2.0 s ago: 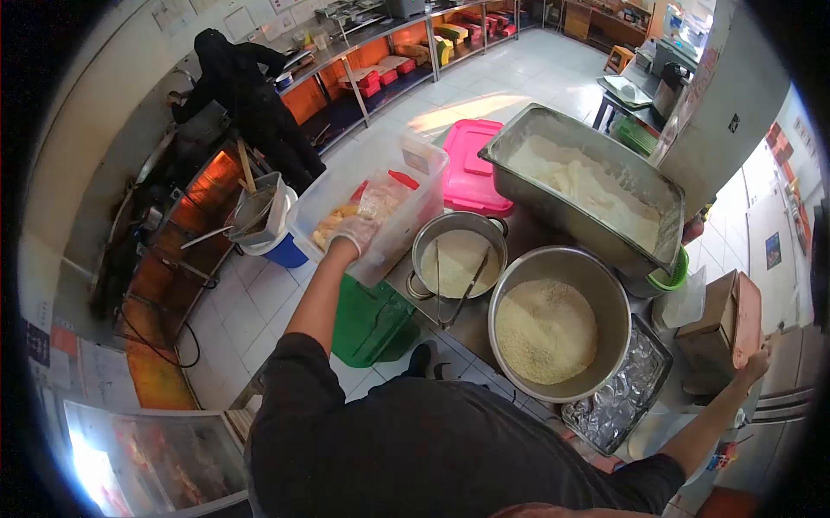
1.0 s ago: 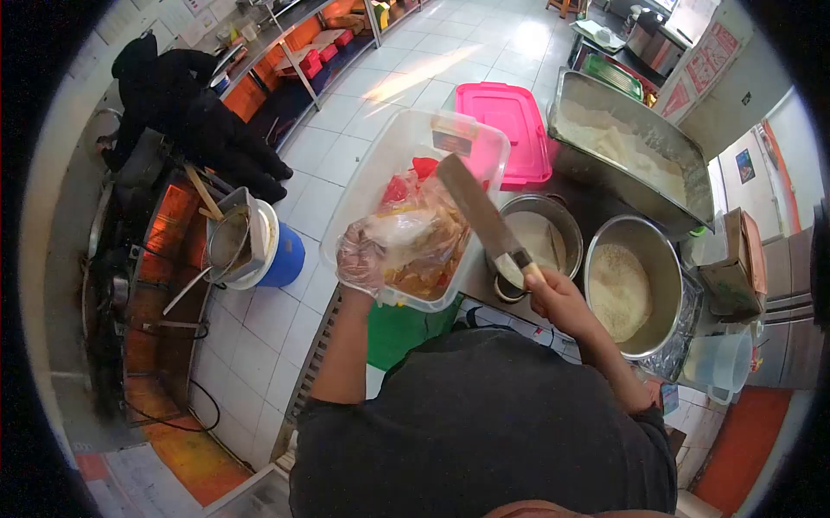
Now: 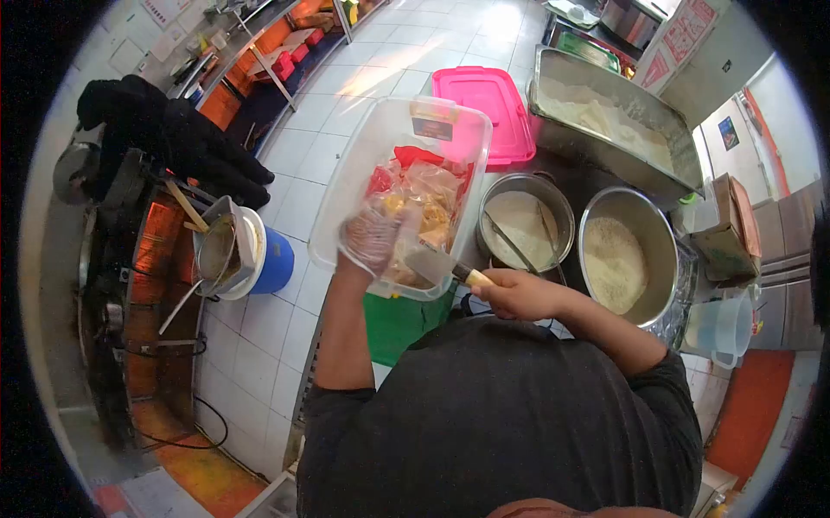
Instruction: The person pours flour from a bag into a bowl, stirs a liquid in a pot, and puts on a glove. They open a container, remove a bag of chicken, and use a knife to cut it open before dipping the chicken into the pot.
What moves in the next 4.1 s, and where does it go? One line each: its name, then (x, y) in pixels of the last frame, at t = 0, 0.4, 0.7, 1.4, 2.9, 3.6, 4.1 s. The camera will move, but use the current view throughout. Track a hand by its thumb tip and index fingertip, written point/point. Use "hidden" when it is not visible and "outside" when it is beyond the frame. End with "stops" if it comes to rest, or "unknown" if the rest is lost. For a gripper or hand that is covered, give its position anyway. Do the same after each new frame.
cleaver with wooden handle: (449, 268) (448, 225) (431, 233) (429, 229) (453, 152) (437, 186) (437, 186)
clear plastic bag of chicken: (409, 246) (410, 260) (412, 261) (415, 262) (397, 258) (394, 263) (405, 258)
left hand: (403, 218)/(403, 213) (404, 260)/(396, 247) (385, 246)/(387, 226) (409, 245)/(398, 246) (360, 244)/(363, 248) (370, 245)/(365, 235) (393, 256)/(389, 253)
right hand: (472, 283)/(477, 292) (488, 262)/(492, 273) (478, 274)/(482, 284) (477, 267)/(483, 280) (487, 164)/(499, 159) (434, 242)/(421, 217) (488, 238)/(483, 224)

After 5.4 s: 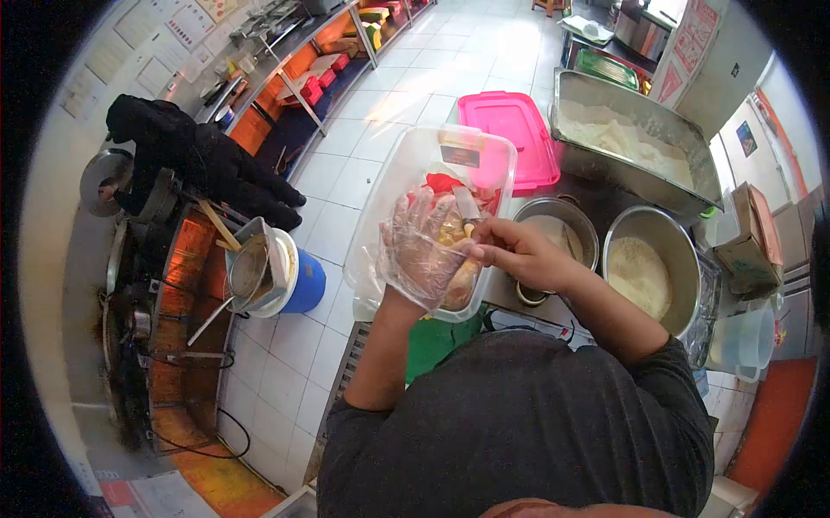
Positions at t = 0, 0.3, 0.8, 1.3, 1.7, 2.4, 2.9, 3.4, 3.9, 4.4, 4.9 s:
clear plastic bag of chicken: (454, 287) (454, 287) (454, 287) (454, 287) (454, 287) (454, 287) (454, 287) (454, 287) (454, 287) (398, 284) (418, 284)
left hand: (470, 248)/(443, 203) (476, 285)/(483, 256) (408, 231)/(483, 225) (424, 253)/(431, 236) (448, 241)/(455, 232) (505, 298)/(506, 288) (532, 287)/(527, 280) (544, 289)/(545, 279) (500, 295)/(495, 283) (360, 277)/(354, 269) (388, 262)/(383, 255)
right hand: (477, 250)/(475, 254) (505, 214)/(505, 217) (503, 219)/(498, 228) (548, 185)/(540, 196) (519, 238)/(502, 216) (521, 203)/(484, 206) (561, 179)/(505, 174) (591, 161)/(537, 127) (447, 175)/(433, 173) (439, 275)/(452, 259) (456, 285)/(457, 279)

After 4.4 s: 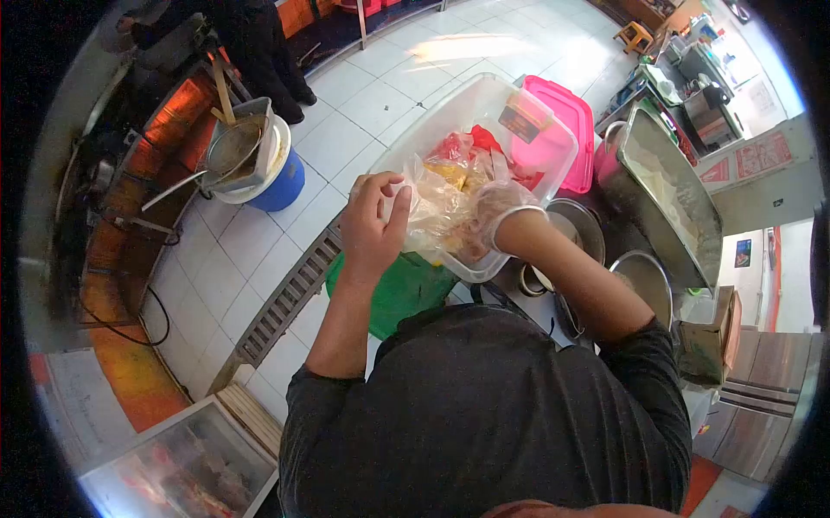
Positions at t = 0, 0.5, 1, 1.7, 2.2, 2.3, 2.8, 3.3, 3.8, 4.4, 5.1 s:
clear plastic bag of chicken: (434, 218) (450, 227) (456, 220) (460, 221) (461, 220) (460, 221) (454, 218) (445, 202) (447, 204) (449, 201) (458, 210)
raw chicken piece: hidden hidden (533, 201) (706, 289) (578, 242) (569, 250) hidden hidden hidden hidden hidden
raw chicken piece: hidden hidden hidden hidden hidden hidden hidden hidden hidden (458, 237) (569, 190)
left hand: (403, 191)/(399, 180) (433, 189)/(428, 180) (419, 187)/(416, 179) (417, 188)/(411, 175) (422, 190)/(416, 175) (419, 191)/(414, 176) (436, 197)/(416, 170) (418, 193)/(400, 179) (425, 194)/(411, 182) (424, 191)/(412, 183) (418, 195)/(406, 183)
right hand: (471, 227)/(487, 217) (481, 244)/(482, 238) (560, 186)/(543, 175) (713, 332)/(720, 267) (574, 248)/(580, 252) (574, 246)/(578, 249) (496, 228)/(490, 217) (468, 251)/(468, 245) (476, 252)/(474, 244) (469, 254)/(469, 247) (571, 194)/(557, 183)

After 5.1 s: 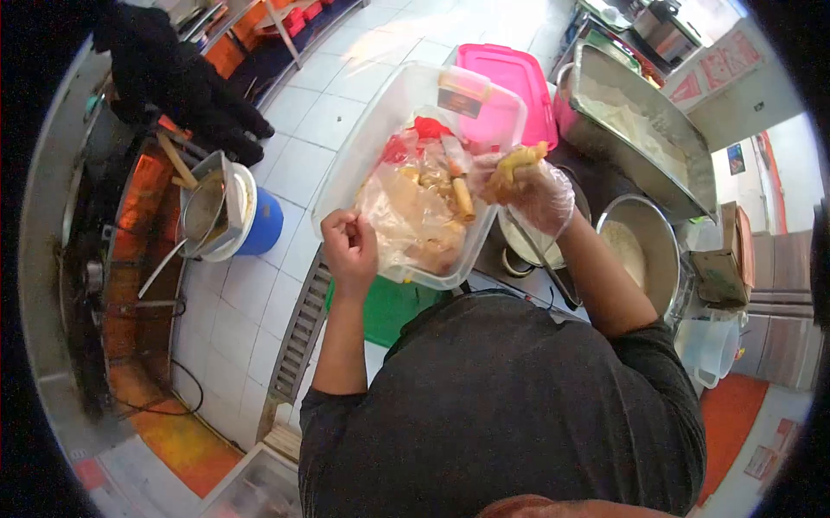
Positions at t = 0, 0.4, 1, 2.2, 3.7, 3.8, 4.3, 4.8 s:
clear plastic bag of chicken: (409, 223) (412, 222) (412, 225) (398, 217) (561, 180) (566, 184) (587, 192) (573, 201)
raw chicken piece: (514, 170) (557, 187) (537, 218) hidden hidden hidden hidden hidden
left hand: (365, 220)/(347, 213) (365, 220)/(353, 216) (363, 221)/(352, 215) (358, 221)/(339, 215) (558, 158)/(547, 165) (567, 154)/(555, 161) (595, 165)/(589, 169) (580, 170)/(572, 170)
right hand: (518, 174)/(499, 166) (555, 194)/(556, 174) (540, 214)/(541, 207) (423, 251)/(418, 244) (593, 199)/(573, 203) (593, 199)/(572, 203) (609, 195)/(588, 199) (591, 188)/(577, 193)

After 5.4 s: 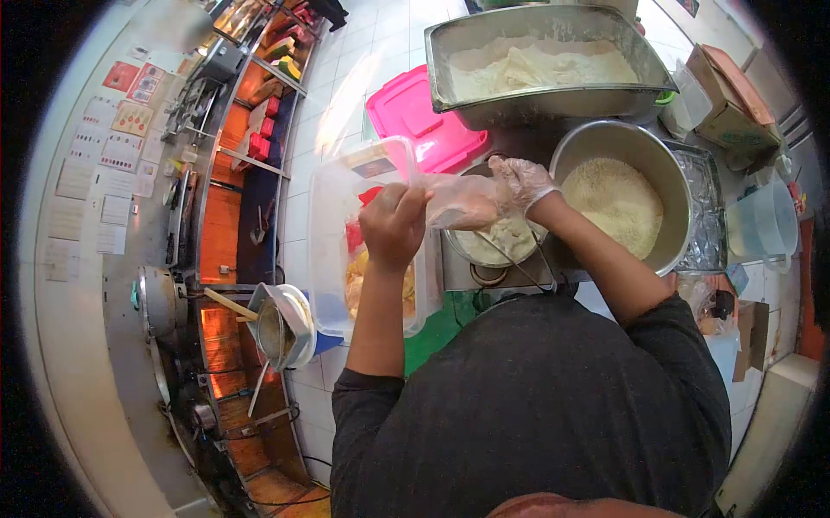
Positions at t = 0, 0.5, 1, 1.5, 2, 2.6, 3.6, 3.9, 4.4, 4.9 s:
cleaver with wooden handle: (402, 222) (402, 222) (402, 222) (402, 222) (402, 222) (402, 222) (369, 159) (388, 173) (365, 236) (357, 255)
clear plastic bag of chicken: (466, 202) (472, 199) (463, 205) (453, 343) (425, 410) (409, 384) hidden hidden hidden hidden
plastic bag of chicken with red print: hidden hidden hidden hidden (358, 242) (358, 242) (373, 223) (364, 230) (330, 275) (365, 302)
left hand: (427, 192)/(422, 188) (439, 185)/(434, 175) (418, 196)/(412, 192) (494, 354)/(454, 327) (434, 407)/(420, 414) (418, 386)/(405, 391) (358, 232)/(355, 222) (341, 236)/(340, 239) (296, 267)/(291, 268) (340, 270)/(328, 278)
right hand: (493, 170)/(493, 168) (502, 164)/(503, 161) (497, 168)/(506, 177) (460, 331)/(466, 325) (489, 351)/(477, 332) (391, 270)/(386, 254) (394, 180)/(390, 174) (428, 186)/(430, 186) (410, 258)/(408, 262) (394, 289)/(392, 280)

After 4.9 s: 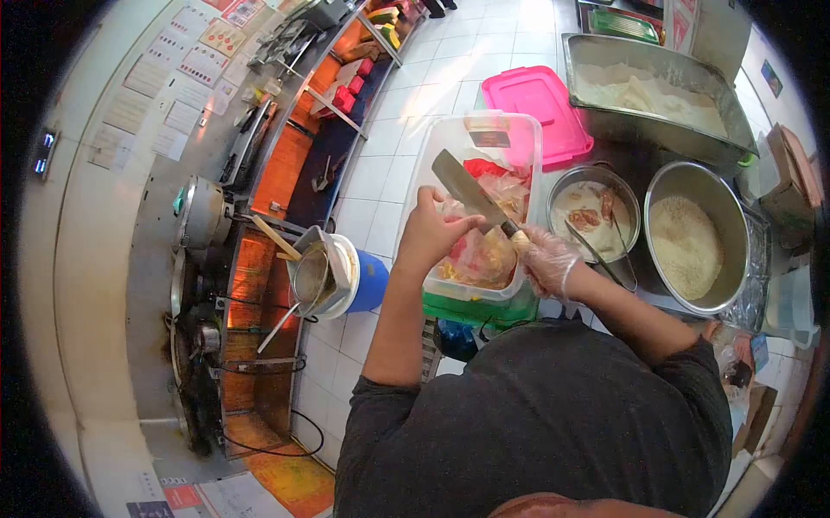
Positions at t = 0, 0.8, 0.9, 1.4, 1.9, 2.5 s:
cleaver with wooden handle: (482, 202) (452, 229) (459, 238) (478, 264) (459, 190) (473, 193)
plastic bag of chicken with red print: (477, 249) (477, 264) (475, 265) (464, 261) (465, 260) (458, 281)
left hand: (465, 209)/(448, 215) (445, 251)/(447, 235) (431, 250)/(432, 236) (424, 253)/(427, 241) (422, 268)/(426, 268) (428, 289)/(430, 287)
right hand: (516, 243)/(509, 237) (505, 262)/(498, 238) (511, 269)/(501, 245) (520, 276)/(517, 262) (520, 209)/(507, 191) (479, 265)/(483, 259)

